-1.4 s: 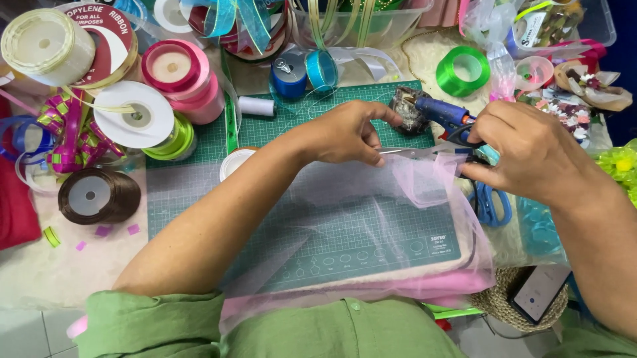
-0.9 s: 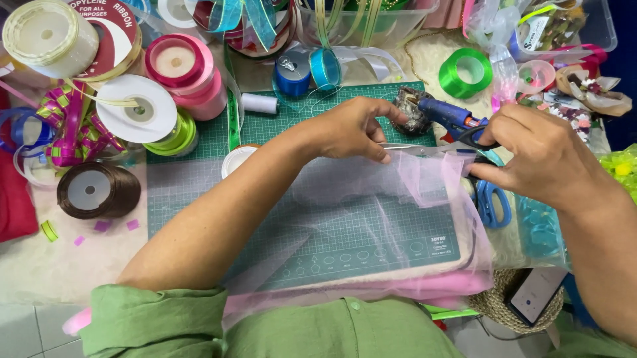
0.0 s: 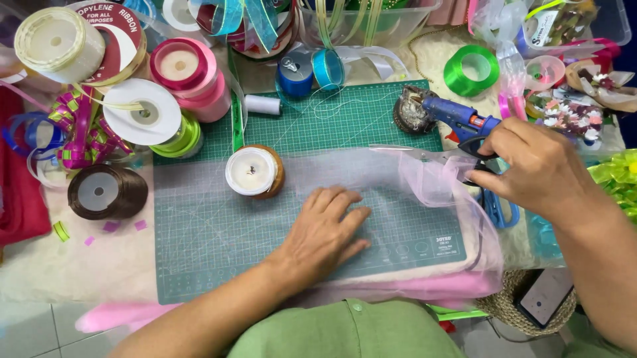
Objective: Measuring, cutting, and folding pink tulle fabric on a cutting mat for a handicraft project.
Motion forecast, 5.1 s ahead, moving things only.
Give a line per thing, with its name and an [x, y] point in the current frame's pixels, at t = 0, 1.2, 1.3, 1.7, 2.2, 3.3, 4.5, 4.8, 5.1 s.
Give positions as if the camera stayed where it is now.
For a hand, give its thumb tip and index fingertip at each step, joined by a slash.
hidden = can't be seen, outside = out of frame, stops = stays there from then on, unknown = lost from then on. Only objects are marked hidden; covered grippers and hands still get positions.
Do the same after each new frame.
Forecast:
black-handled scissors: [440, 153] [433, 162] [436, 160] [440, 153] [440, 148] [438, 145] [434, 147] [429, 151] [424, 153]
sheer pink tulle fabric: [356, 217] [353, 219] [352, 218] [354, 215] [350, 198] [339, 200] [330, 208] [325, 210] [321, 210]
left hand: [368, 246]/[368, 210] [409, 262]/[414, 270] [415, 279]/[415, 269] [369, 132]/[369, 118] [439, 189]/[458, 177] [416, 180]/[443, 155] [403, 173]/[412, 168] [401, 186]/[420, 169] [397, 184]/[420, 169]
right hand: [468, 172]/[497, 155] [460, 181]/[486, 168] [461, 180]/[490, 167] [465, 171]/[497, 159] [465, 157]/[494, 145] [472, 162]/[496, 140] [472, 165]/[489, 140] [467, 163]/[480, 143] [459, 166]/[477, 145]

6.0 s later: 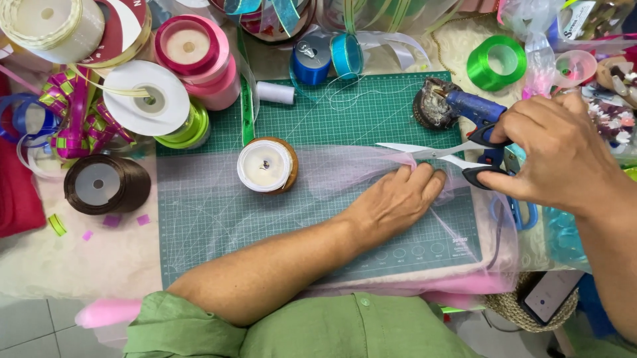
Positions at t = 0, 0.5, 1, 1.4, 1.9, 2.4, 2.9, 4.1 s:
black-handled scissors: [446, 153] [432, 150] [432, 149] [427, 149] [420, 148] [421, 149] [405, 147] [381, 147]
left hand: [421, 185]/[440, 172] [424, 185]/[439, 174] [425, 187]/[440, 177] [425, 187]/[437, 180] [425, 188]/[436, 185] [427, 189]/[439, 185] [433, 191]/[436, 190] [429, 196]/[437, 194]
right hand: [485, 177]/[505, 145] [466, 169]/[495, 145] [462, 170]/[495, 148] [460, 159]/[492, 147] [451, 154]/[481, 142] [455, 150]/[482, 140] [435, 158]/[457, 133] [417, 154]/[434, 132]

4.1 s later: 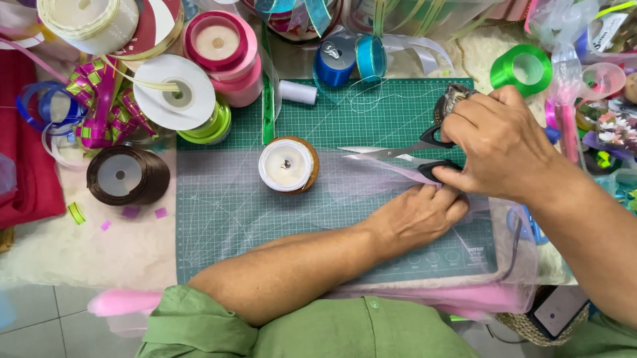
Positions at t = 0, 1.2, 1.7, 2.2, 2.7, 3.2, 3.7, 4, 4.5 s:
black-handled scissors: [400, 153] [386, 153] [372, 155] [372, 160] [371, 160] [370, 160] [374, 163] [373, 160] [372, 154]
sheer pink tulle fabric: [350, 213] [351, 214] [352, 214] [355, 219] [359, 222] [359, 222] [359, 222] [349, 200] [343, 207]
left hand: [446, 205]/[454, 203] [447, 205]/[456, 204] [446, 214]/[462, 201] [438, 231]/[449, 222] [308, 215]/[284, 113] [304, 203]/[275, 120] [355, 227]/[356, 157] [412, 223]/[418, 211] [423, 221]/[436, 198]
right hand: [436, 162]/[456, 140] [421, 169]/[435, 138] [397, 168]/[420, 146] [398, 174]/[418, 153] [401, 178]/[417, 154] [401, 178]/[415, 155] [399, 181]/[416, 159] [405, 173]/[419, 153] [404, 168]/[420, 146]

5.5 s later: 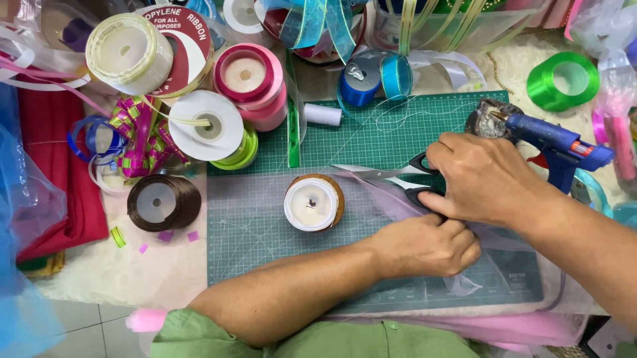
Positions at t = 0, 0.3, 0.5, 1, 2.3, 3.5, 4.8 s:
black-handled scissors: [390, 174] [387, 174] [383, 173] [383, 175] [388, 178] [388, 173] [373, 173]
sheer pink tulle fabric: [366, 227] [366, 226] [365, 226] [365, 227] [383, 243] [376, 239] [371, 228]
left hand: [461, 237]/[459, 245] [462, 239]/[460, 248] [461, 238]/[460, 246] [464, 240]/[462, 248] [340, 244]/[331, 138] [421, 245]/[435, 232] [426, 268]/[449, 229]
right hand: [425, 195]/[441, 165] [420, 196]/[438, 163] [415, 195]/[434, 164] [414, 196]/[433, 170] [414, 200]/[433, 171] [420, 187]/[437, 164] [404, 186]/[422, 164]

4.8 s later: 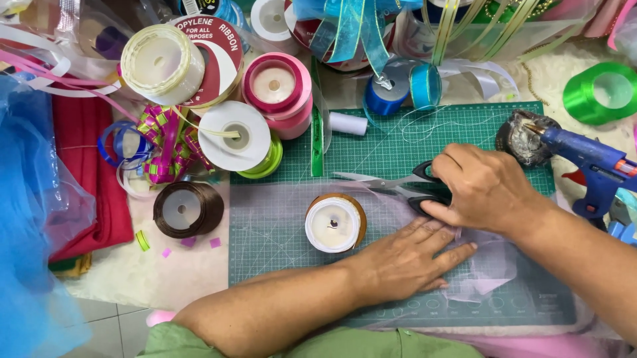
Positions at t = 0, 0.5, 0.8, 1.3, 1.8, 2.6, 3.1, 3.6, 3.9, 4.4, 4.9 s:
black-handled scissors: [394, 185] [400, 184] [403, 186] [393, 188] [393, 190] [383, 185] [396, 182] [433, 169] [437, 180] [398, 181] [398, 169]
left hand: [447, 284]/[473, 246] [381, 296]/[382, 279] [312, 245]/[295, 193] [321, 278]/[311, 204] stops
right hand: [426, 199]/[446, 177] [430, 202]/[452, 177] [433, 203]/[454, 179] [420, 205]/[442, 183] [420, 203]/[445, 186] [410, 198]/[432, 175] [424, 192]/[445, 179] [471, 193]/[498, 163] [477, 203]/[500, 172] [437, 197]/[452, 165] [435, 193]/[448, 155]

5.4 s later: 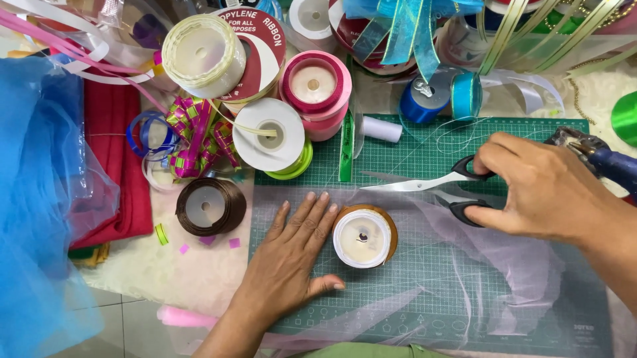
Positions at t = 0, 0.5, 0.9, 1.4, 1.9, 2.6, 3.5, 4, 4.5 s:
black-handled scissors: [430, 185] [452, 176] [465, 209] [463, 181] [418, 186] [415, 183] [424, 180] [416, 183] [413, 185]
left hand: [348, 288]/[336, 207] [352, 197]/[361, 173] [377, 196]/[387, 186] [356, 200]/[355, 204] [355, 187]/[368, 180] [360, 182]/[384, 174] [351, 174]/[381, 170] [358, 176]/[383, 170] [358, 175]/[386, 170]
right hand: [470, 211]/[485, 175] [492, 204]/[520, 171] [509, 236]/[535, 198] [503, 211]/[532, 171] [461, 209]/[478, 168] [454, 207]/[469, 167] [464, 202]/[477, 165] [451, 207]/[465, 168] [446, 208]/[459, 171]

